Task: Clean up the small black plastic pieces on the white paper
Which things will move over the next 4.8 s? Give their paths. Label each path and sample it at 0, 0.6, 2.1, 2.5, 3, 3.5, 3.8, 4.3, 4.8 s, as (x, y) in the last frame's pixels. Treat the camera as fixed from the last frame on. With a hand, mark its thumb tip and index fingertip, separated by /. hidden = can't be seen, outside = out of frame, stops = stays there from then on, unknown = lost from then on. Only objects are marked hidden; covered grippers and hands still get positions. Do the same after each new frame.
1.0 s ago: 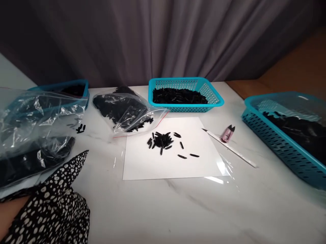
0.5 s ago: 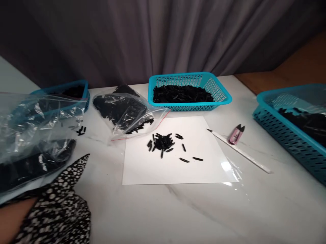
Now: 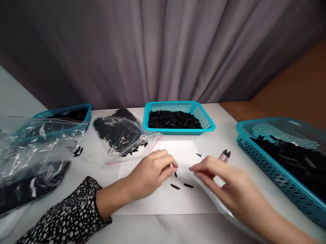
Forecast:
white-handled craft knife: (224, 177) (224, 177) (240, 181) (242, 177) (233, 196) (222, 203) (222, 201) (222, 200) (211, 202)
small black plastic piece: (188, 185) (180, 171) (176, 170) (177, 171) (178, 173) (180, 178) stops
left hand: (172, 162)/(172, 163) (178, 166)/(176, 169) (181, 166)/(173, 166) (181, 166)/(177, 161) (182, 168)/(175, 167) (186, 171)/(173, 172) (186, 171)/(174, 172) (182, 175)/(175, 172) (186, 174)/(176, 172)
right hand: (199, 179)/(195, 177) (186, 165)/(186, 172) (217, 154)/(209, 152) (211, 168)/(204, 175) (196, 177)/(199, 175) (196, 187)/(198, 189) (197, 188)/(198, 188) (196, 187)/(198, 187) (200, 186)/(192, 186)

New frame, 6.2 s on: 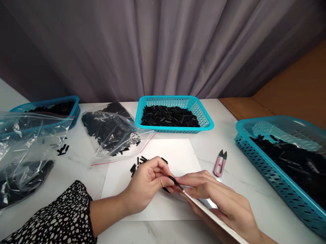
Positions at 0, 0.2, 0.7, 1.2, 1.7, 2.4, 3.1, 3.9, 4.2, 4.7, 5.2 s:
white-handled craft knife: (216, 220) (215, 218) (211, 215) (194, 205) stops
small black plastic piece: (173, 180) (173, 180) (174, 178) (173, 176) (172, 173) (171, 170) (171, 170) (192, 164) hidden hidden hidden
small black plastic piece: (166, 190) (166, 190) (166, 190) (166, 190) (166, 190) (166, 190) (166, 190) (170, 188) (173, 177) (172, 175) (177, 172)
left hand: (178, 179)/(168, 177) (178, 179)/(168, 176) (179, 177)/(168, 174) (176, 177)/(165, 173) (173, 176)/(165, 172) (172, 174)/(165, 166) (170, 173)/(166, 172) (170, 189)/(166, 187) (170, 178)/(169, 176) (167, 174)/(169, 171) (168, 174)/(168, 174)
right hand: (191, 195)/(191, 198) (194, 193)/(192, 198) (196, 184)/(191, 187) (198, 166)/(191, 164) (186, 174)/(177, 170) (178, 170)/(176, 174) (179, 171)/(177, 173) (192, 157)/(191, 161) (178, 177)/(173, 174) (180, 174)/(177, 177) (182, 171)/(179, 174)

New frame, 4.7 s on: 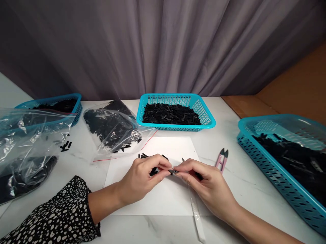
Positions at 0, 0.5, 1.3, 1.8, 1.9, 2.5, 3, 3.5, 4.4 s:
left hand: (167, 170)/(169, 168) (168, 171)/(168, 171) (167, 169)/(164, 166) (170, 170)/(165, 171) (171, 170)/(165, 170) (170, 170)/(165, 169) (173, 173)/(175, 169) (171, 172)/(169, 169) (166, 161)/(165, 159)
right hand: (180, 171)/(177, 173) (182, 168)/(179, 171) (181, 165)/(174, 163) (176, 170)/(176, 175) (176, 171)/(175, 176) (184, 162)/(180, 164) (177, 172)/(179, 177) (178, 170)/(174, 168) (180, 168)/(177, 169)

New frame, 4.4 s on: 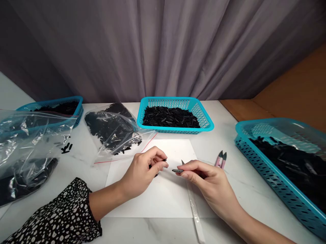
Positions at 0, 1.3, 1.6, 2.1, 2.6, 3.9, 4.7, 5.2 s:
small black plastic piece: hidden hidden (163, 166) (165, 168) (171, 167) (177, 168) hidden hidden
left hand: (167, 163)/(165, 161) (170, 176)/(172, 151) (164, 172)/(170, 157) (162, 167)/(163, 169) (170, 168)/(166, 162) (167, 165)/(167, 162) (163, 175)/(162, 163) (160, 169)/(158, 167)
right hand: (180, 170)/(177, 171) (178, 171)/(170, 164) (179, 167)/(175, 169) (182, 166)/(179, 171) (180, 166)/(177, 166) (183, 164)/(179, 170) (178, 162)/(174, 163) (181, 161)/(178, 167)

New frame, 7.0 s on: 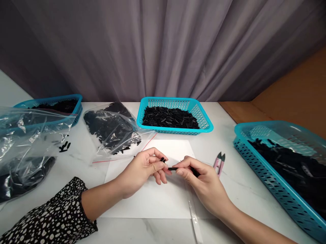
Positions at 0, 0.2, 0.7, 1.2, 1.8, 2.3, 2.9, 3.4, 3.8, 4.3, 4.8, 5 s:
small black plastic piece: hidden hidden hidden (161, 164) (161, 158) (166, 163) (170, 167) (173, 167) (175, 165) (174, 166) hidden hidden
small black plastic piece: hidden hidden hidden hidden hidden hidden hidden hidden (161, 172) (167, 162) (168, 166) (171, 167)
left hand: (169, 162)/(165, 162) (168, 162)/(166, 162) (170, 166)/(163, 164) (171, 170)/(163, 165) (163, 153)/(169, 155) (167, 160)/(166, 160) (168, 163)/(164, 163) (167, 171)/(162, 169) (161, 170)/(157, 171) (166, 163)/(162, 161) (167, 167)/(161, 164) (168, 165)/(164, 164)
right hand: (176, 167)/(175, 173) (178, 166)/(176, 171) (177, 164)/(176, 171) (187, 158)/(187, 167) (176, 168)/(172, 169) (176, 167)/(173, 169) (178, 165)/(178, 166) (177, 166)/(174, 170) (178, 165)/(178, 173) (179, 166)/(178, 171) (175, 166)/(172, 163) (175, 168)/(170, 168)

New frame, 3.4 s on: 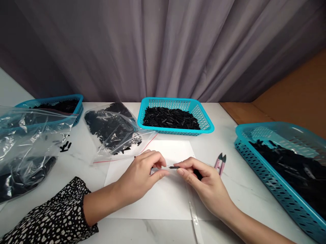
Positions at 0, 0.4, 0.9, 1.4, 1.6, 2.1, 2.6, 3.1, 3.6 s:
small black plastic piece: hidden (162, 172) (168, 162) (170, 167) (172, 168) (177, 168) hidden hidden hidden
small black plastic piece: hidden hidden hidden hidden hidden hidden (166, 163) (172, 169) (176, 163)
left hand: (168, 172)/(163, 170) (162, 171)/(158, 172) (167, 164)/(163, 162) (168, 168)/(162, 165) (169, 166)/(165, 165) (158, 164)/(158, 165) (166, 163)/(165, 162) (166, 169)/(172, 155) (166, 163)/(163, 158)
right hand: (178, 167)/(175, 171) (180, 166)/(180, 174) (181, 168)/(179, 172) (176, 167)/(173, 164) (176, 169)/(171, 169) (180, 166)/(175, 167) (187, 158)/(189, 171) (175, 170)/(169, 166) (179, 164)/(172, 164)

